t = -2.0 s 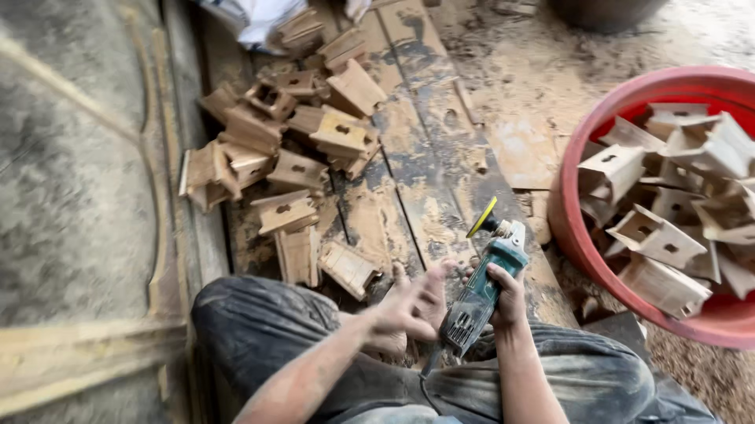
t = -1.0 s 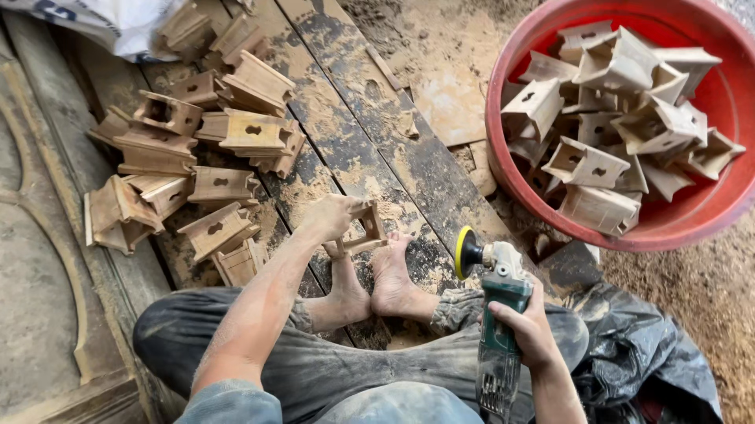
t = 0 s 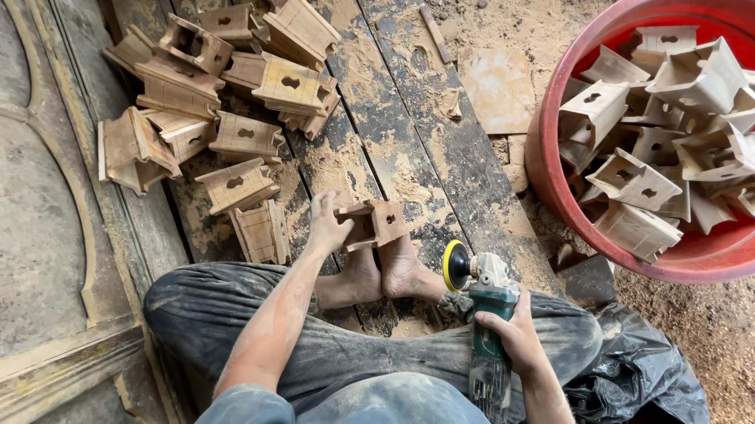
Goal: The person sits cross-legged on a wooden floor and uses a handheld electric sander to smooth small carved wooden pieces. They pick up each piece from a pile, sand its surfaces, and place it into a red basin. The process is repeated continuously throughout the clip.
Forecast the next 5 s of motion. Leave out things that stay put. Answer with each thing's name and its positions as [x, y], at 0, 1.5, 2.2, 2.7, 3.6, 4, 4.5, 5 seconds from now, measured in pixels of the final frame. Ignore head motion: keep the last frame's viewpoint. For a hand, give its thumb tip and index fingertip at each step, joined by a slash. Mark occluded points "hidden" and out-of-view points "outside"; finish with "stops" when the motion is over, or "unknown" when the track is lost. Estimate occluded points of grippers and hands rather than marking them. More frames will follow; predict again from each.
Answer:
green electric sander with yellow disc: [491, 320] [479, 292] [421, 254] [409, 254] [440, 259] [462, 257] [480, 264] [424, 257]
left hand: [346, 225]/[339, 195] [379, 236]/[369, 232] [382, 251]/[379, 240] [386, 251]/[381, 253] [393, 248]/[384, 240] [389, 253]/[378, 246] [379, 242]/[378, 226] [384, 248]/[382, 245]
right hand: [480, 315]/[504, 281] [468, 290]/[493, 256] [402, 266]/[426, 219] [394, 266]/[414, 222] [422, 265]/[449, 230] [444, 258]/[476, 233] [464, 262]/[502, 236] [406, 266]/[432, 223]

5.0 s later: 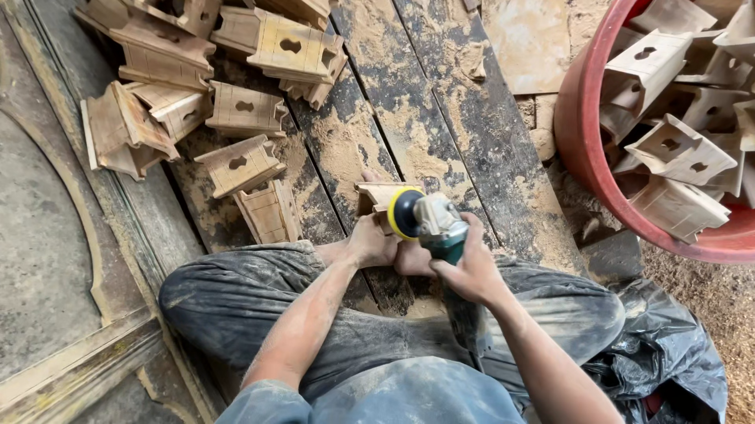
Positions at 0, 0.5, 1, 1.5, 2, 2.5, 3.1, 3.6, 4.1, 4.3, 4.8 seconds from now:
green electric sander with yellow disc: [448, 253] [435, 248] [447, 248] [469, 245] [511, 247] [471, 254] [427, 251] [448, 245] [474, 239] [490, 237] [489, 255]
left hand: [402, 235]/[400, 231] [394, 237]/[390, 238] [403, 227]/[401, 226] [399, 232]/[395, 221] [368, 199]/[393, 209] [404, 236]/[394, 223] [402, 230]/[399, 231] [409, 229]/[401, 231] [401, 233]/[396, 222] [413, 234]/[395, 226] [390, 230]/[392, 211]
right hand: [429, 264]/[457, 214] [420, 262]/[442, 215] [430, 257]/[456, 215] [453, 250]/[483, 216] [494, 239]/[535, 217] [455, 263]/[488, 219] [414, 265]/[433, 218] [432, 254]/[458, 214] [456, 245]/[487, 210] [472, 236]/[509, 210] [470, 259]/[507, 220]

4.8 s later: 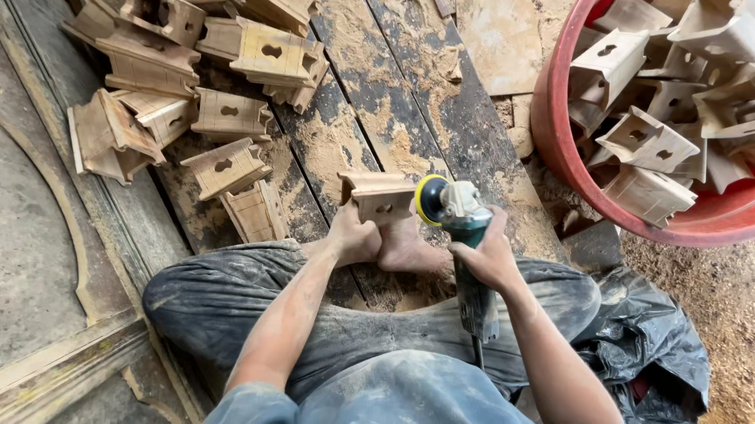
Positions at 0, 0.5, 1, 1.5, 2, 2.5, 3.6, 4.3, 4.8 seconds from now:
green electric sander with yellow disc: [468, 241] [406, 240] [415, 235] [438, 230] [470, 218] [474, 240] [493, 245] [500, 256] [471, 246]
hollow carved wooden piece: [380, 198] [373, 194] [371, 196] [374, 200] [376, 201] [377, 188] [376, 93] stops
hollow carved wooden piece: [255, 213] [255, 213] [255, 213] [255, 213] [255, 213] [255, 213] [261, 216] [310, 167] [381, 203]
left hand: [374, 224]/[376, 206] [389, 223]/[382, 218] [376, 224]/[377, 225] [385, 217]/[379, 208] [383, 222]/[376, 212] [383, 216]/[370, 185] [273, 206]/[258, 172] [330, 178]/[301, 162] [384, 215]/[373, 209]
right hand: [450, 245]/[484, 208] [392, 254]/[413, 207] [403, 244]/[425, 202] [424, 235]/[450, 200] [456, 217]/[490, 195] [458, 240]/[495, 208] [479, 246]/[511, 215] [481, 251]/[522, 220] [452, 241]/[488, 205]

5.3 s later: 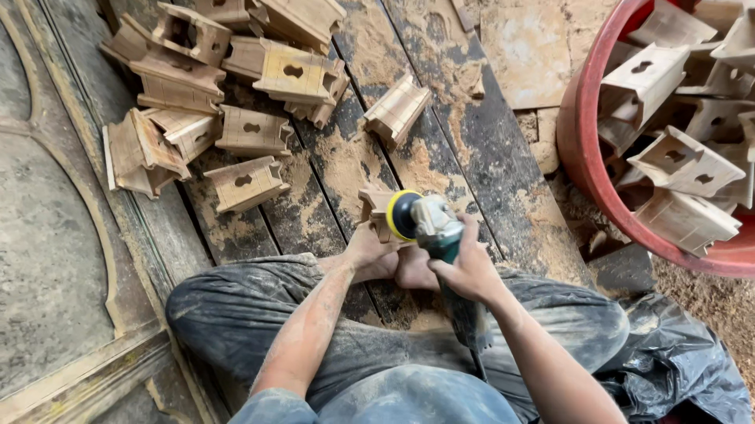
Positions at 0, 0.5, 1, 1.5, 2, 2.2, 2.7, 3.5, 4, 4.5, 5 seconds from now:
green electric sander with yellow disc: [446, 254] [419, 258] [438, 256] [465, 259] [498, 259] [499, 264] [449, 266] [448, 259] [478, 254] [503, 267] [433, 259]
left hand: [401, 245]/[389, 232] [403, 248]/[396, 240] [391, 244]/[390, 238] [397, 242]/[393, 229] [389, 231]/[392, 229] [391, 241]/[395, 229] [409, 243]/[392, 229] [405, 239]/[398, 228] [408, 242]/[398, 230] [394, 246]/[401, 226] [406, 240]/[400, 226]
right hand: [427, 264]/[454, 218] [406, 271]/[427, 223] [423, 268]/[451, 226] [449, 262]/[480, 228] [481, 256]/[524, 235] [483, 261]/[528, 235] [434, 280]/[459, 235] [437, 268]/[463, 228] [462, 257]/[494, 227] [488, 270]/[530, 240] [415, 275]/[440, 227]

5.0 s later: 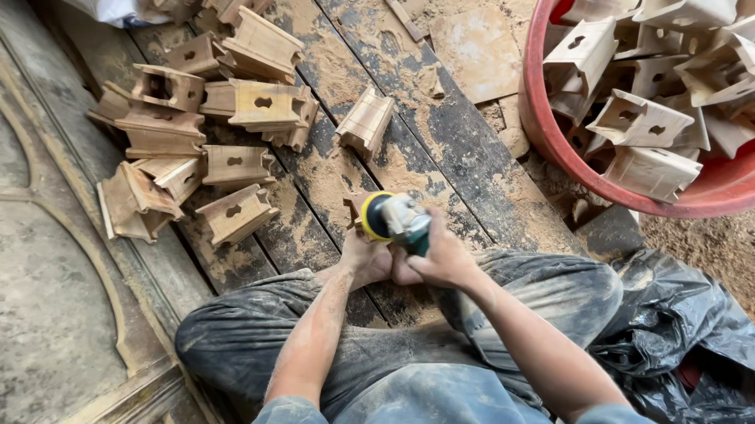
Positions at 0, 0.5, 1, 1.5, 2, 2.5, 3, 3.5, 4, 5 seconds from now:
green electric sander with yellow disc: [419, 246] [402, 246] [422, 235] [451, 229] [489, 241] [433, 249] [403, 243] [422, 238] [450, 234] [499, 254]
hollow carved wooden piece: [370, 212] [376, 210] [372, 209] [377, 208] [387, 228] [375, 218] [368, 213] [371, 216] [374, 215] [381, 222]
left hand: [395, 238]/[387, 226] [382, 227]/[384, 224] [391, 236]/[386, 224] [389, 231]/[381, 222] [381, 232]/[377, 217] [391, 249]/[379, 234] [381, 232]/[382, 231] [382, 245]/[379, 233] [384, 242]/[377, 231] [385, 239]/[363, 215]
right hand: [404, 263]/[421, 216] [394, 259]/[405, 216] [415, 247]/[430, 205] [438, 238]/[461, 202] [472, 241]/[508, 211] [417, 258]/[438, 211] [393, 260]/[404, 213] [411, 249]/[428, 208] [437, 238]/[461, 205] [482, 249]/[518, 225]

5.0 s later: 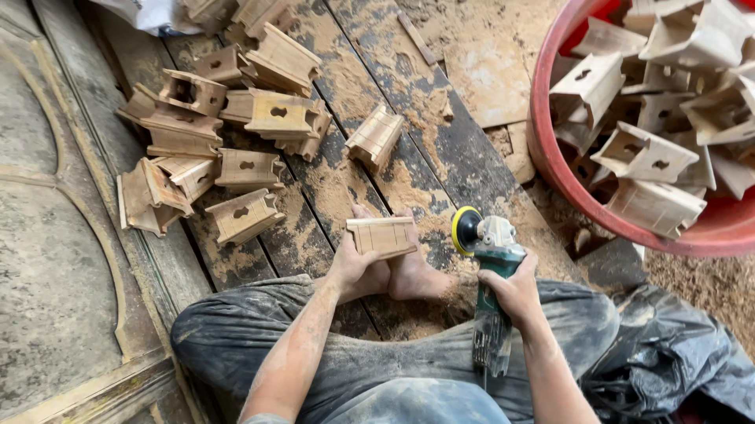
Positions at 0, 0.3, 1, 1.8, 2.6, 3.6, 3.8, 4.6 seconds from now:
green electric sander with yellow disc: [495, 277] [499, 273] [510, 272] [479, 272] [393, 250] [435, 249] [448, 247] [449, 264]
hollow carved wooden piece: [382, 237] [383, 150] [374, 114] stops
hollow carved wooden piece: [244, 217] [244, 217] [244, 217] [384, 223] [379, 221] [375, 222] [378, 223] [382, 226]
left hand: [384, 254]/[365, 229] [387, 164]/[380, 145] [236, 218]/[211, 227] [383, 238]/[372, 218] [385, 251]/[381, 249] [387, 243]/[382, 234] [385, 245]/[378, 235] [393, 256]/[376, 239]
right hand: [478, 270]/[516, 249] [485, 269]/[516, 251] [503, 266]/[521, 248] [458, 270]/[492, 237] [380, 266]/[398, 220] [419, 256]/[447, 221] [432, 252]/[460, 221] [433, 268]/[459, 229]

